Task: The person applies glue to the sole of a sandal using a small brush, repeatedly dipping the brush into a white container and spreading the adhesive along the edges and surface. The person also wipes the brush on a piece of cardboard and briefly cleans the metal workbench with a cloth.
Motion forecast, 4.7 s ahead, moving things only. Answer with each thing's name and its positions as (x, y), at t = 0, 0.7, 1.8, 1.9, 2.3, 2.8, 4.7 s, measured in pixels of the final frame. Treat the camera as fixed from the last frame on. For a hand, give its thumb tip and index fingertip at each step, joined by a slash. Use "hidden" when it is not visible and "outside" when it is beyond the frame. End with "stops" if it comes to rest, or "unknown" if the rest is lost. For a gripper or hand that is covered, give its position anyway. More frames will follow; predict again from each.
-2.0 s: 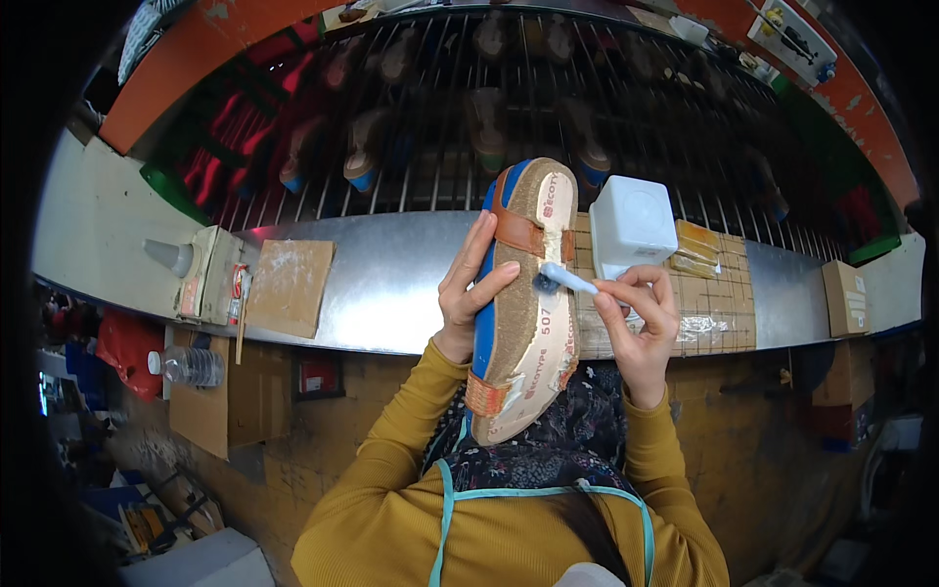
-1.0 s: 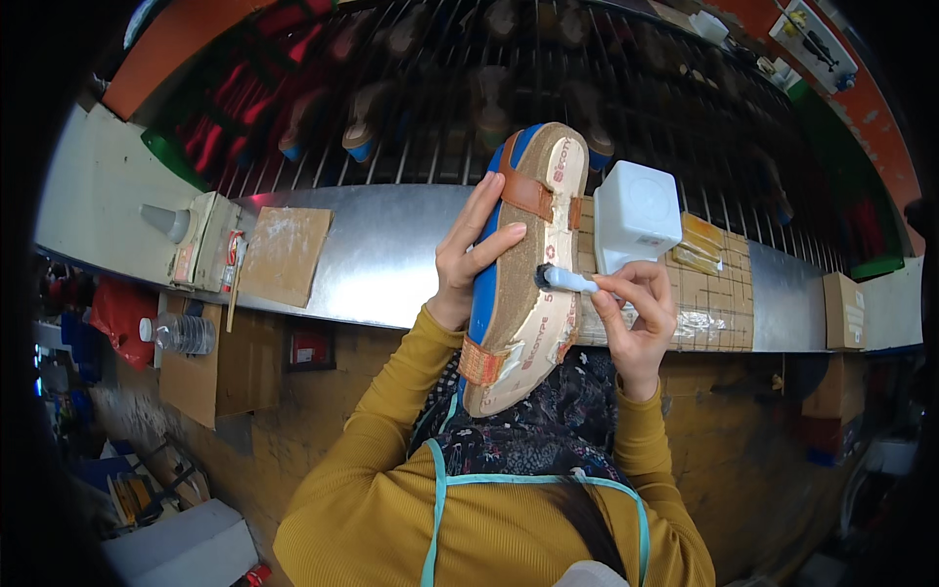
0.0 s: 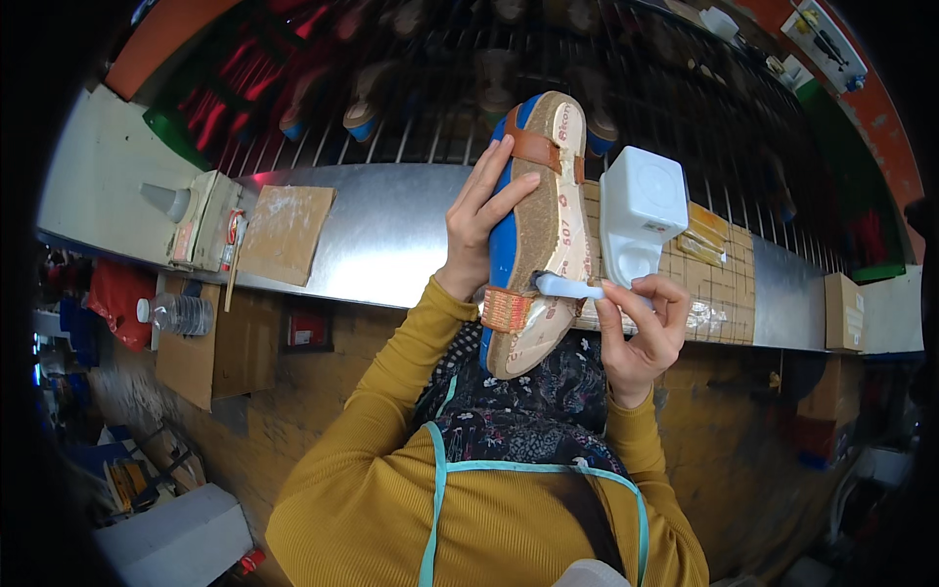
cork-soled sandal with brown straps on a blue last: (533, 235) (521, 226) (523, 212) (514, 205) (494, 202) (499, 198) (505, 225)
small light-blue glue brush: (577, 289) (577, 296) (588, 249) (582, 269) (580, 272) (570, 295) (551, 322)
left hand: (542, 218)/(537, 175) (538, 223)/(515, 174) (536, 203)/(511, 155) (528, 197)/(497, 150) (509, 195)/(487, 157) (513, 188)/(479, 146) (534, 232)/(516, 157)
right hand: (590, 301)/(605, 283) (595, 306)/(595, 293) (600, 273)/(600, 260) (598, 284)/(598, 271) (593, 288)/(599, 276) (584, 304)/(596, 289) (563, 327)/(578, 312)

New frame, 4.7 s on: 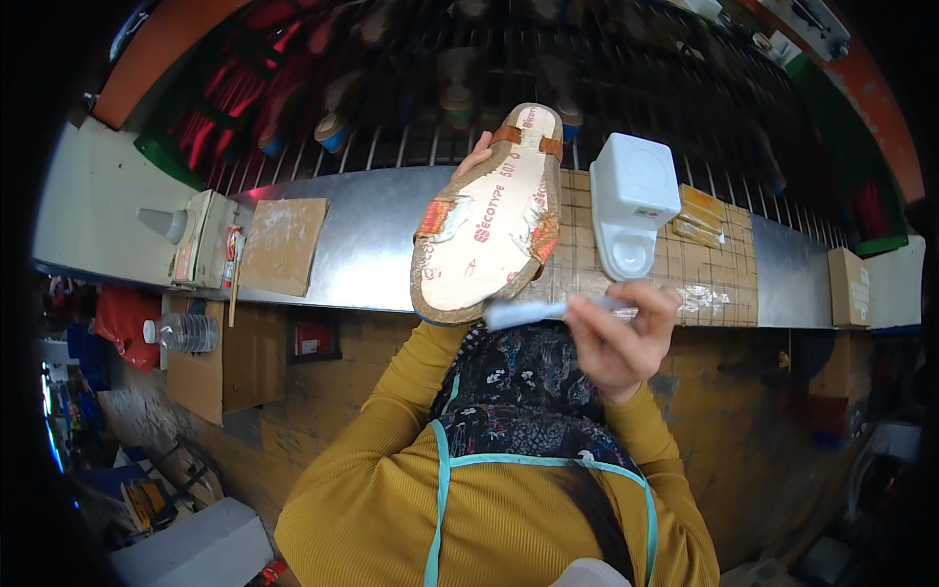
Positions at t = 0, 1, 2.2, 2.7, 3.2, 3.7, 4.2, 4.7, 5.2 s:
cork-soled sandal with brown straps on a blue last: (491, 217) (503, 219) (527, 253) (534, 258) (535, 257) (461, 220) (459, 234) (535, 249) (540, 254)
small light-blue glue brush: (543, 311) (568, 253) (578, 179) (598, 184) (620, 174) (660, 272) (651, 269) (637, 236) (581, 230)
left hand: (520, 221)/(498, 148) (530, 244)/(490, 160) (532, 250)/(526, 240) (536, 257)/(532, 244) (539, 252)/(525, 204) (368, 207)/(426, 154) (404, 201)/(491, 199) (496, 218)/(536, 217) (524, 258)/(534, 223)
right hand: (557, 315)/(568, 300) (584, 275)/(593, 255) (594, 202)/(602, 188) (616, 207)/(625, 192) (636, 198)/(644, 185) (668, 285)/(671, 283) (663, 274)/(668, 273) (654, 250)/(659, 239) (596, 251)/(604, 233)

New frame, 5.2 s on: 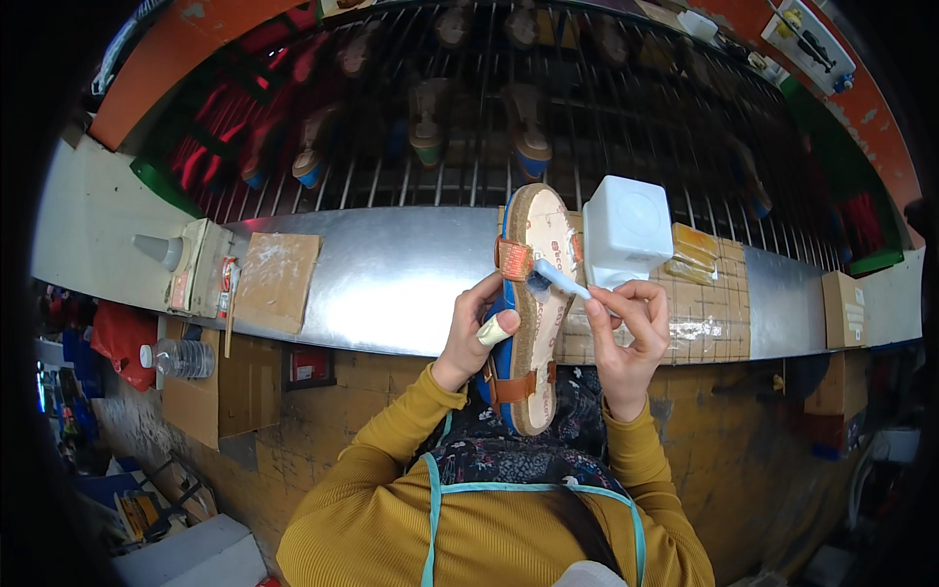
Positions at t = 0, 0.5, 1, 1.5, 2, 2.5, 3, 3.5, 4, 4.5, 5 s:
cork-soled sandal with brown straps on a blue last: (530, 308) (522, 303) (525, 309) (521, 309) (514, 308) (513, 298) (505, 279) (495, 274) (480, 266) (480, 262) (460, 251)
small light-blue glue brush: (571, 285) (561, 252) (577, 258) (564, 261) (556, 269) (550, 292) (544, 307) (547, 277) (527, 305) (530, 318) (537, 315)
left hand: (513, 318)/(524, 274) (509, 317)/(517, 272) (492, 277)/(531, 275) (506, 283)/(528, 270) (489, 275)/(522, 266) (481, 250)/(524, 257) (472, 228)/(515, 235) (451, 225)/(502, 217) (437, 232)/(478, 216) (440, 224)/(482, 211) (413, 218)/(463, 204)
right hand: (585, 306)/(594, 288) (578, 276)/(588, 258) (592, 272)/(599, 257) (580, 281)/(588, 265) (569, 283)/(578, 266) (564, 304)/(572, 289) (560, 316)/(565, 300) (563, 290)/(569, 277) (543, 318)/(548, 303) (546, 329)/(551, 314) (555, 327)/(559, 313)

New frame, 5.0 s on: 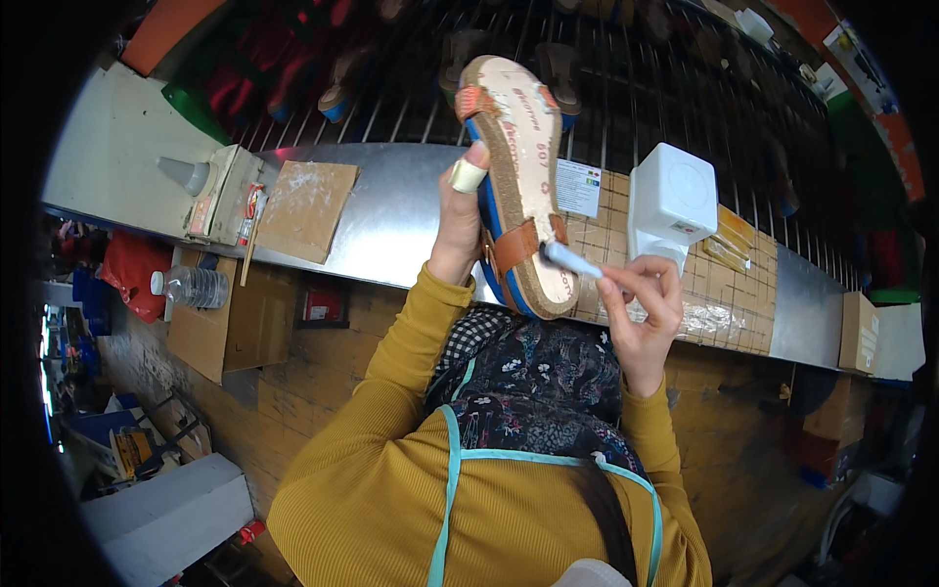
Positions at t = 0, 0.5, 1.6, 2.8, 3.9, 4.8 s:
cork-soled sandal with brown straps on a blue last: (514, 188) (499, 178) (538, 191) (558, 208) (561, 216) (567, 241)
small light-blue glue brush: (582, 266) (569, 275) (576, 292) (581, 310) (594, 241) (620, 241)
left hand: (472, 146)/(520, 144) (461, 152)/(488, 136) (492, 125)/(548, 131) (489, 146)/(575, 153) (526, 170)/(565, 180) (522, 215)/(563, 216)
right hand: (599, 281)/(605, 266) (588, 293)/(596, 277) (590, 304)/(602, 288) (592, 314)/(605, 303) (606, 260)/(617, 248) (637, 254)/(648, 242)

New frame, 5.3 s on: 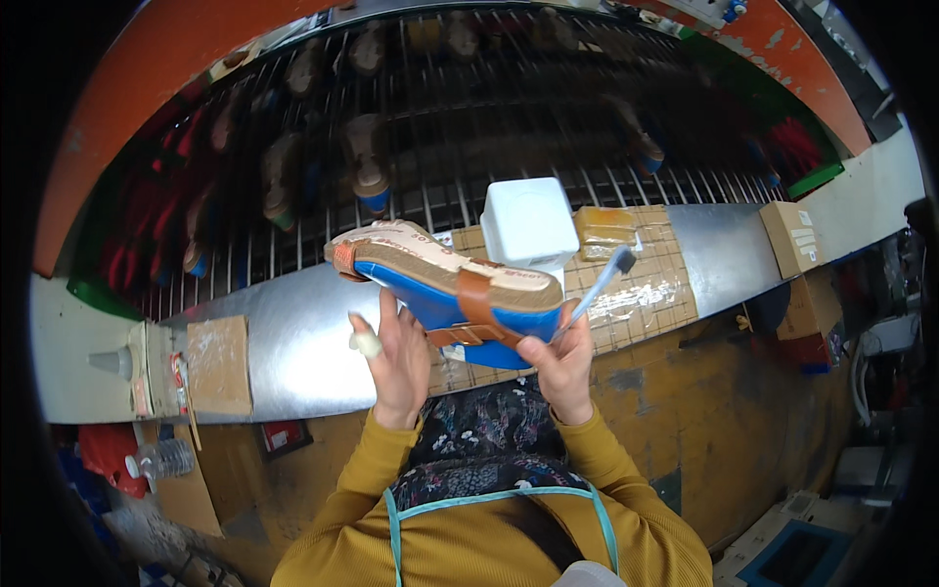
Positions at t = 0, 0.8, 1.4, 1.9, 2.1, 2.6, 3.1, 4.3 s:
cork-soled sandal with brown straps on a blue last: (452, 291) (546, 134) (513, 139) stops
small light-blue glue brush: (594, 291) (607, 140) (678, 145) (733, 154) (756, 225) (481, 353) (584, 316) (543, 301)
cork-soled sandal with brown straps on a blue last: (638, 136) (638, 136) (636, 136) (669, 170) (643, 228) (412, 437) (356, 438) (436, 359)
left hand: (345, 312)/(399, 267) (329, 341)/(371, 310) (329, 346)/(369, 317) (356, 345)/(402, 310) (467, 360)/(503, 316) (390, 480)/(424, 392) (347, 519)/(299, 359) (441, 339)/(403, 315)
right hand: (518, 342)/(557, 320) (557, 152)/(586, 148) (622, 154)/(642, 139) (702, 158)/(720, 168) (712, 257)/(731, 253) (470, 424)/(469, 385) (598, 326)/(601, 326) (577, 309)/(584, 298)

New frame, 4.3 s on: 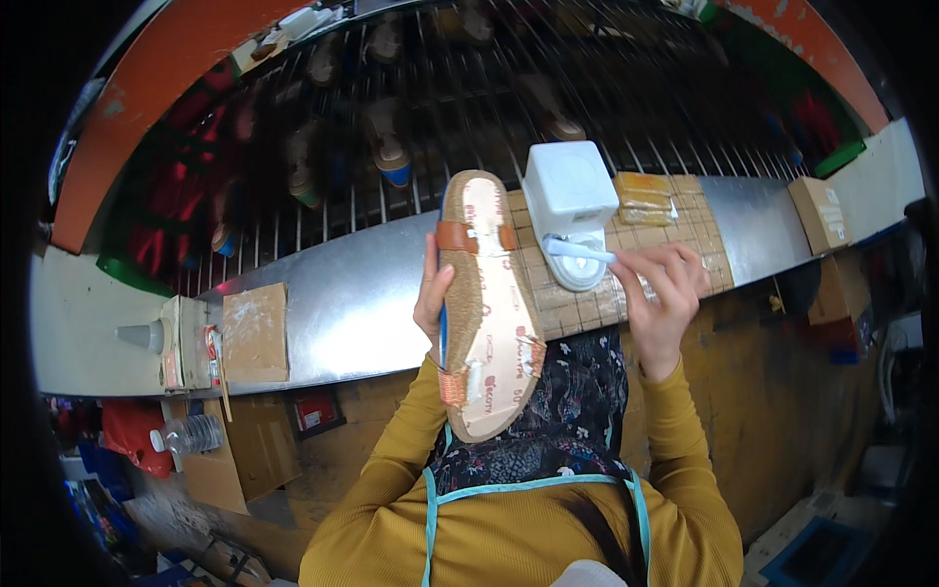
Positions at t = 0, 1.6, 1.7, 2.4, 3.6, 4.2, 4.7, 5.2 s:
small light-blue glue brush: (588, 254) (547, 244) (546, 245) (542, 223) (535, 262) (508, 250) (511, 267) (521, 298)
cork-soled sandal with brown straps on a blue last: (486, 305) (482, 318) (481, 320) (465, 314) (450, 298) (439, 306) (434, 298) (429, 291)
left hand: (487, 295)/(450, 268) (490, 301)/(479, 286) (486, 302)/(478, 286) (474, 292)/(470, 272) (469, 273)/(428, 235) (476, 283)/(437, 272) (464, 273)/(428, 261) (463, 262)/(423, 239)
right hand: (621, 262)/(628, 250) (567, 254)/(571, 236) (568, 255)/(573, 236) (567, 235)/(575, 214) (560, 269)/(564, 252) (537, 267)/(542, 247) (534, 277)/(538, 258) (537, 308)/(544, 287)

